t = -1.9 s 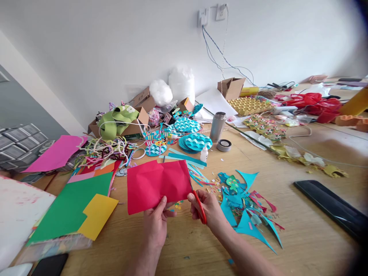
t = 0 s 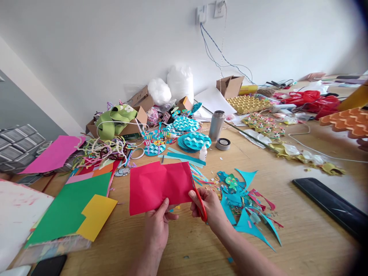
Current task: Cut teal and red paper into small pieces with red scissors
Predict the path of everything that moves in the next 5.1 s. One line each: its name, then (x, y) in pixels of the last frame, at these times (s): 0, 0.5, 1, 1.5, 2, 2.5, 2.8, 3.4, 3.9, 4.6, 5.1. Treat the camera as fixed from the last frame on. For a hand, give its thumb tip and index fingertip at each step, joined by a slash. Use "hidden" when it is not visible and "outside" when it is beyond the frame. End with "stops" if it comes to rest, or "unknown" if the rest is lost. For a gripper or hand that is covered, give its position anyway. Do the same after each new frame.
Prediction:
red scissors: (200, 201) (200, 201) (200, 200) (201, 199) (201, 199) (202, 198) (202, 198) (204, 197) stops

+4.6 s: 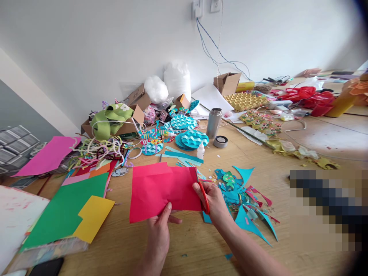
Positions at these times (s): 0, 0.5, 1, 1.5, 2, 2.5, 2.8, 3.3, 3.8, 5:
red paper sheet: (164, 191) (164, 191) (164, 191) (165, 191) (149, 187) (141, 187) (141, 188) (144, 188) stops
red scissors: (203, 194) (203, 193) (203, 194) (204, 194) (215, 184) (191, 206) stops
left hand: (172, 203)/(165, 197) (172, 204)/(166, 199) (174, 204)/(167, 200) (173, 205)/(167, 202) (162, 198)/(154, 194) (156, 194)/(152, 193) (157, 194)/(154, 195) stops
right hand: (191, 185)/(197, 196) (192, 185)/(200, 195) (192, 184)/(197, 194) (192, 184)/(200, 195) (210, 175)/(204, 183) (178, 198)/(185, 208) (176, 201)/(183, 211) (177, 199)/(184, 208) stops

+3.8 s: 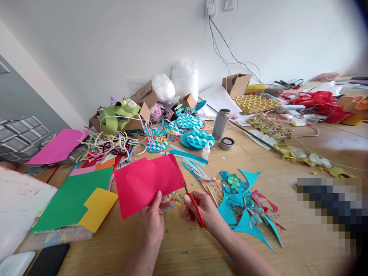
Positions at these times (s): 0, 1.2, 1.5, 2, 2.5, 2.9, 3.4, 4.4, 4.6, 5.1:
left hand: (163, 192)/(159, 191) (163, 192)/(158, 190) (164, 192)/(159, 191) (164, 192)/(160, 190) (166, 192)/(159, 187) (165, 192)/(158, 188) (166, 193)/(159, 186) (162, 191)/(154, 186) (161, 191)/(152, 185) (162, 192)/(155, 187)

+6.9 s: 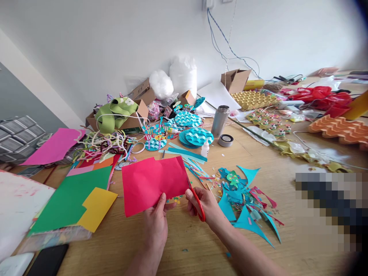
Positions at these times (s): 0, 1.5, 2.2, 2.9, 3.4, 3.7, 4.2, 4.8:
left hand: (167, 193)/(158, 185) (169, 194)/(160, 186) (169, 194)/(160, 186) (169, 196)/(161, 187) stops
right hand: (183, 191)/(191, 201) (184, 191)/(192, 199) (184, 190)/(193, 199) (186, 189)/(194, 198) (187, 188)/(195, 199) (187, 187)/(195, 197) stops

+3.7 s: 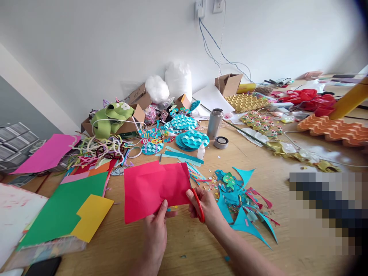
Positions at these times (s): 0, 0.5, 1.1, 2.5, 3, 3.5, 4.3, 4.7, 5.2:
red paper sheet: (156, 190) (158, 190) (158, 190) (161, 191) hidden hidden (165, 191) (163, 191) (149, 189)
red scissors: (197, 202) (198, 200) (198, 200) (200, 199) (201, 197) (202, 197) (205, 195) (205, 195) (203, 193)
right hand: (184, 191)/(192, 200) (185, 188)/(194, 199) (185, 189)/(192, 199) (190, 185)/(194, 196) (191, 184)/(193, 195) (191, 186)/(195, 196) (193, 184)/(197, 194) (195, 181)/(196, 198) (197, 181)/(197, 196)

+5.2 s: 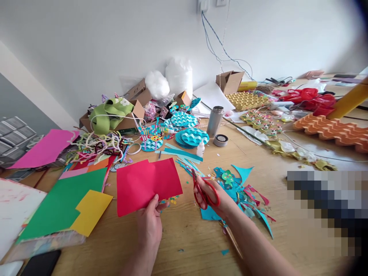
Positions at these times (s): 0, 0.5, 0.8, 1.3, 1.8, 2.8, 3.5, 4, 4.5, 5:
red scissors: (202, 189) (201, 194) (197, 198) (203, 182) (196, 191) (205, 181) (199, 187) (208, 178) (198, 187) (197, 190)
thin red paper strip: hidden (192, 180) (189, 184) (187, 190) (185, 192) (193, 177) (190, 177) (191, 179) (191, 179) hidden
right hand: (196, 178)/(196, 192) (189, 189)/(198, 195) (191, 192)/(197, 191) (201, 182)/(201, 175) (198, 188)/(195, 186) (201, 180)/(203, 178) (201, 184)/(203, 186) (206, 175)/(207, 175) (197, 184)/(196, 182) (185, 192)/(191, 187)

